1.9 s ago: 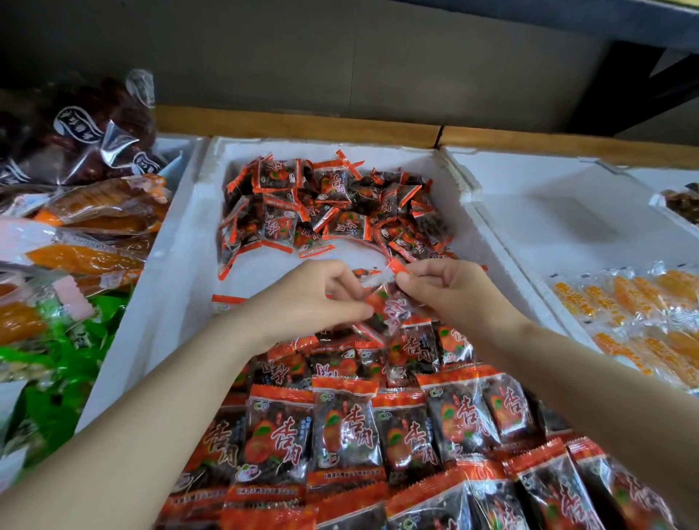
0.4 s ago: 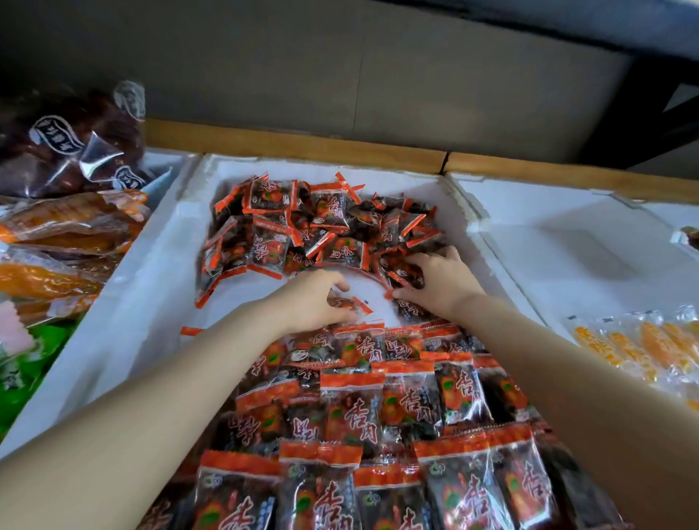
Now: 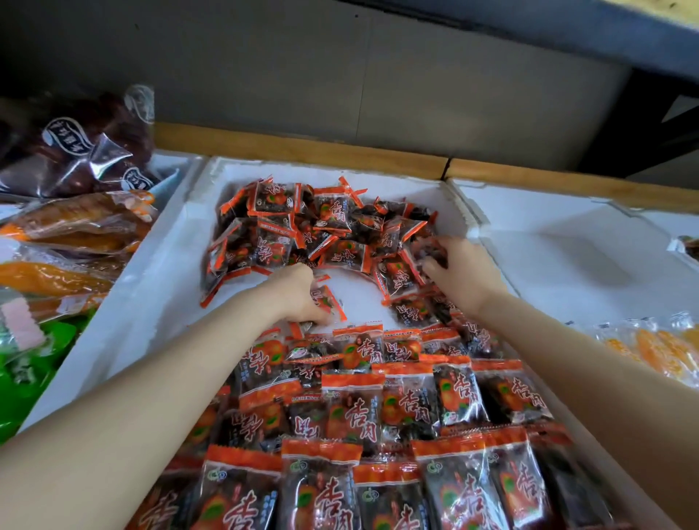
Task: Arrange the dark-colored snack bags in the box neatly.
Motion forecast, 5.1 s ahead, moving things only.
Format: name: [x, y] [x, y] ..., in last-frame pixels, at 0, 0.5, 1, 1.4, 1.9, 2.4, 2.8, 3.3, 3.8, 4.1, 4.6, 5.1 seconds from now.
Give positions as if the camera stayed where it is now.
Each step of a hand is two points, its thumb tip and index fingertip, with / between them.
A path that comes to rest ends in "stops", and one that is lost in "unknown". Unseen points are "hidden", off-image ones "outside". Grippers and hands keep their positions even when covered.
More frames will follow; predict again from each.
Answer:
dark snack bag with orange edges: [323, 298] [303, 264] [254, 240] [246, 233] [229, 237] [273, 267] [272, 264] [266, 254] [267, 252] [245, 238] [70, 238] [142, 273]
dark snack bag with orange edges: [428, 256] [323, 267] [282, 282] [272, 273] [257, 270] [283, 286] [286, 295] [275, 279] [275, 277] [256, 266] [92, 275] [157, 305]
dark snack bag with orange edges: hidden hidden [346, 255] [343, 266] [330, 247] [307, 292] [306, 286] [298, 282] [298, 282] [279, 266] [110, 273] [157, 311]
dark snack bag with orange edges: hidden hidden hidden hidden hidden hidden [391, 278] [385, 282] [378, 282] [413, 259] [223, 358] [185, 417]
left hand: [332, 313]/[307, 302] [301, 219]/[339, 249] [298, 259]/[290, 246] [280, 246]/[264, 234] [260, 235]/[230, 223] [277, 212]/[277, 243] [324, 257]/[297, 248] [319, 251]/[295, 244] [319, 248]/[287, 236] [298, 228]/[264, 224] [139, 219]/[121, 217] [205, 272]/[173, 263]
right hand: [426, 255]/[426, 253] [313, 283]/[307, 234] [352, 253]/[362, 211] [329, 280]/[349, 256] [348, 244]/[345, 232] [317, 272]/[307, 245] [376, 256]/[382, 232] [379, 297]/[397, 273] [369, 293]/[391, 287] [418, 250]/[429, 249] [228, 328]/[240, 341] [177, 387]/[186, 362]

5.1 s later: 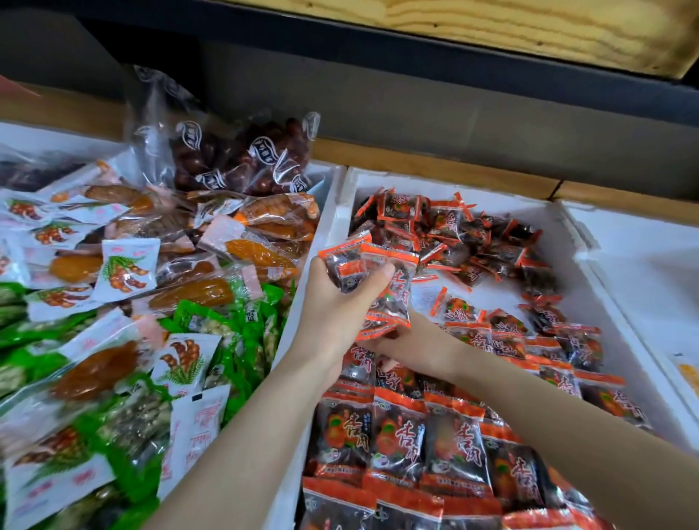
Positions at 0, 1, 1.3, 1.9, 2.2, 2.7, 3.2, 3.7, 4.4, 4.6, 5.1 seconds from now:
dark snack bag with orange edges: [344, 259] [354, 266] [337, 261] [353, 257] [365, 264] [411, 292] [392, 301] [401, 322] [463, 315] [455, 286] [359, 300]
dark snack bag with orange edges: [354, 282] [368, 292] [364, 299] [378, 299] [386, 309] [438, 340] [435, 369] [438, 379] stops
dark snack bag with orange edges: [388, 286] [412, 291] [431, 310] [396, 361] [399, 373] [399, 373] [399, 373] hidden hidden hidden hidden
left hand: [392, 265]/[362, 255] [408, 266]/[374, 258] [368, 268]/[351, 252] [387, 272]/[370, 258] [406, 277]/[373, 255] [438, 278]/[412, 262] [399, 285]/[389, 284] [409, 300]/[395, 317] [447, 353]/[428, 319] [424, 371]/[415, 332] [409, 367]/[404, 330]
right hand: [350, 341]/[352, 325] [421, 282]/[417, 287] [440, 299]/[443, 301] [399, 338]/[413, 344] [427, 303]/[414, 304] [456, 306]/[458, 310] [454, 350]/[459, 349] [424, 397]/[414, 342] [475, 306]/[475, 316] [467, 277]/[475, 294] [369, 290]/[373, 292]

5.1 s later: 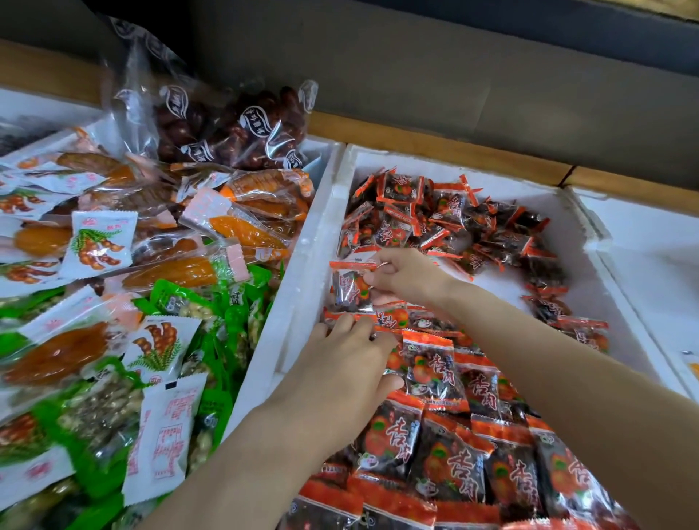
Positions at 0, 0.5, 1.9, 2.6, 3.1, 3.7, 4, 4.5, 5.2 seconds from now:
dark snack bag with orange edges: [353, 286] [347, 299] [358, 305] stops
dark snack bag with orange edges: hidden hidden [411, 233] [415, 229] [392, 217] [400, 221] [410, 231] [414, 297] [452, 340]
dark snack bag with orange edges: hidden hidden [437, 241] [441, 262] [409, 218] [416, 223] [425, 235] [432, 299] [472, 349]
dark snack bag with orange edges: hidden hidden hidden hidden hidden [478, 255] [513, 288] [516, 370] [502, 391]
left hand: [405, 359]/[400, 319] [398, 362]/[388, 322] [408, 249]/[400, 233] [436, 212]/[421, 214] [427, 225]/[409, 208] [433, 233]/[419, 210] [446, 249]/[430, 224] [467, 300]/[423, 271] [505, 383]/[485, 322]
right hand: [365, 275]/[368, 278] [357, 288]/[363, 295] [431, 229]/[434, 225] [449, 229]/[467, 208] [461, 264]/[462, 256] [471, 254]/[490, 232] [513, 275]/[546, 284] [517, 347]/[522, 330] [498, 354]/[510, 321]

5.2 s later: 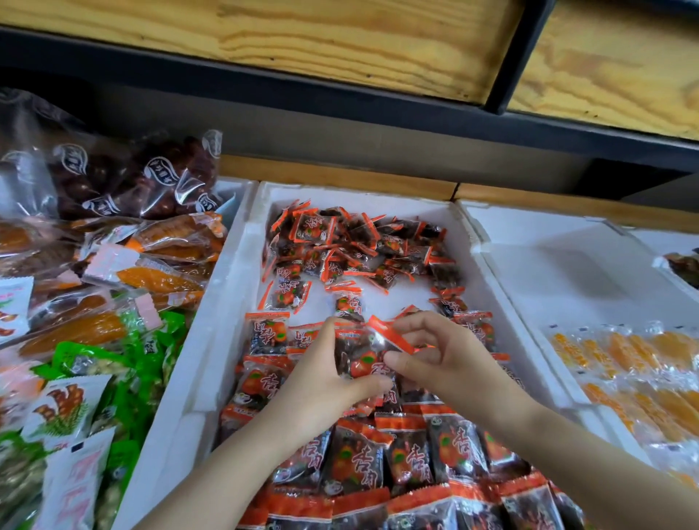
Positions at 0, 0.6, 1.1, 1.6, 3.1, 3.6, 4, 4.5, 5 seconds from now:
dark snack bag with orange edges: [349, 352] [485, 355] [483, 341] [498, 349] [420, 336] stops
dark snack bag with orange edges: [378, 355] [488, 360] [515, 371] [514, 382] stops
bunch of dark snack bags with orange edges: hidden hidden hidden hidden hidden hidden [387, 279] [376, 266] [373, 267]
left hand: [393, 381]/[375, 331] [496, 359]/[478, 323] [460, 332]/[447, 328] [481, 342]/[464, 311] [434, 317]/[415, 294] [426, 318]/[408, 302] [396, 274]/[386, 264] [380, 257]/[382, 257] [380, 254]/[372, 249]
right hand: [382, 358]/[391, 327] [500, 356]/[486, 344] [509, 350]/[520, 330] [511, 396]/[484, 347] [446, 301]/[457, 288] [440, 302]/[451, 267] [435, 285]/[434, 255] [410, 243]/[418, 221] [408, 276]/[413, 265]

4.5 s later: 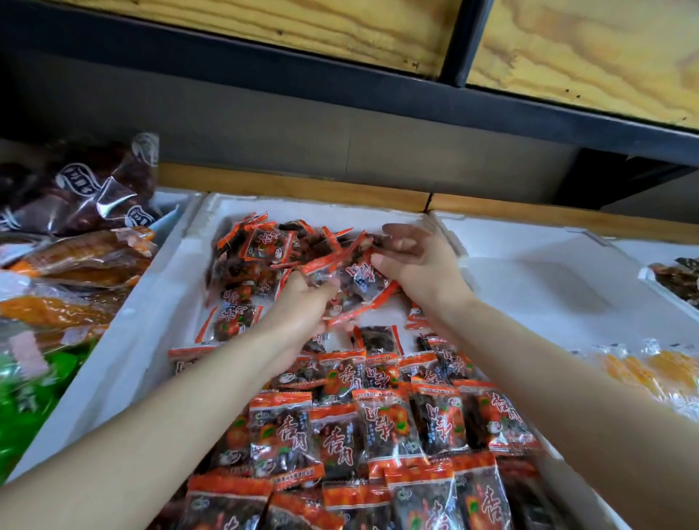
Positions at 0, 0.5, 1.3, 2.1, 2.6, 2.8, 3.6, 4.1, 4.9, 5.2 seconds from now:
bunch of dark snack bags with orange edges: [333, 286] [328, 289] [294, 286] [356, 309] [494, 307] [506, 312] [500, 317] [469, 340] outside hidden
left hand: [337, 277]/[340, 276] [335, 273]/[328, 267] [309, 266]/[290, 263] [378, 304]/[373, 284] [439, 298]/[430, 275] [434, 327]/[421, 301] [424, 265]/[425, 261] [435, 302]/[449, 314] outside unknown
right hand: [371, 259]/[379, 233] [372, 298]/[379, 284] [358, 297]/[381, 282] [375, 309]/[358, 317] [503, 300]/[492, 300] [512, 306]/[501, 308] [507, 307]/[493, 311] [504, 339]/[491, 337] outside outside

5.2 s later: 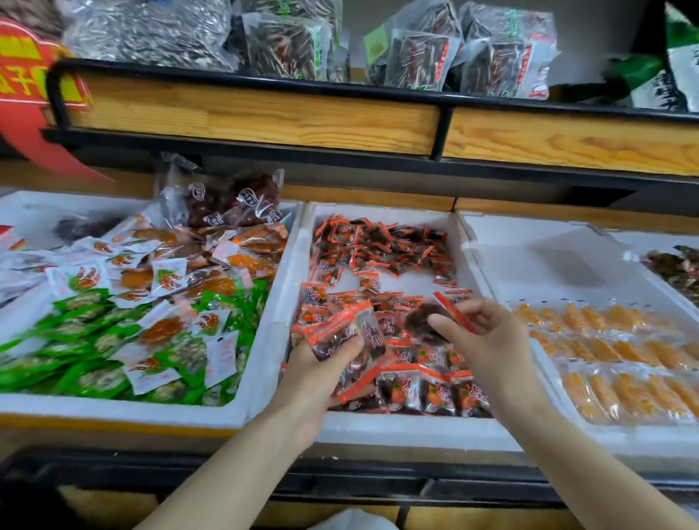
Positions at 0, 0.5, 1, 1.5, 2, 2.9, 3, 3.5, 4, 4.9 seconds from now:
bunch of dark snack bags with orange edges: [347, 344] [355, 368] [367, 388] [374, 361] [406, 343] [419, 350] [419, 353] [446, 387] [423, 384] [448, 409]
dark snack bag with orange edges: [435, 321] [396, 380] [405, 427] [481, 378] [492, 355] [486, 354] [484, 353] [491, 353] [500, 353] [500, 353]
dark snack bag with orange edges: hidden hidden hidden hidden hidden hidden hidden [487, 383] [508, 392] [518, 384]
left hand: [368, 331]/[361, 321] [389, 370]/[374, 342] [394, 394]/[381, 369] [399, 363]/[385, 344] [427, 352]/[417, 333] [437, 360]/[429, 340] [437, 362]/[430, 344] [471, 386]/[470, 372] [454, 381]/[447, 366] [485, 386]/[468, 386]
right hand: [425, 322]/[438, 317] [386, 391]/[389, 354] [406, 421]/[396, 421] [473, 369]/[484, 364] [489, 354]/[505, 342] [507, 360]/[474, 336] [498, 360]/[473, 332] [499, 367]/[495, 371] [516, 380]/[501, 354] [459, 414]/[465, 378]

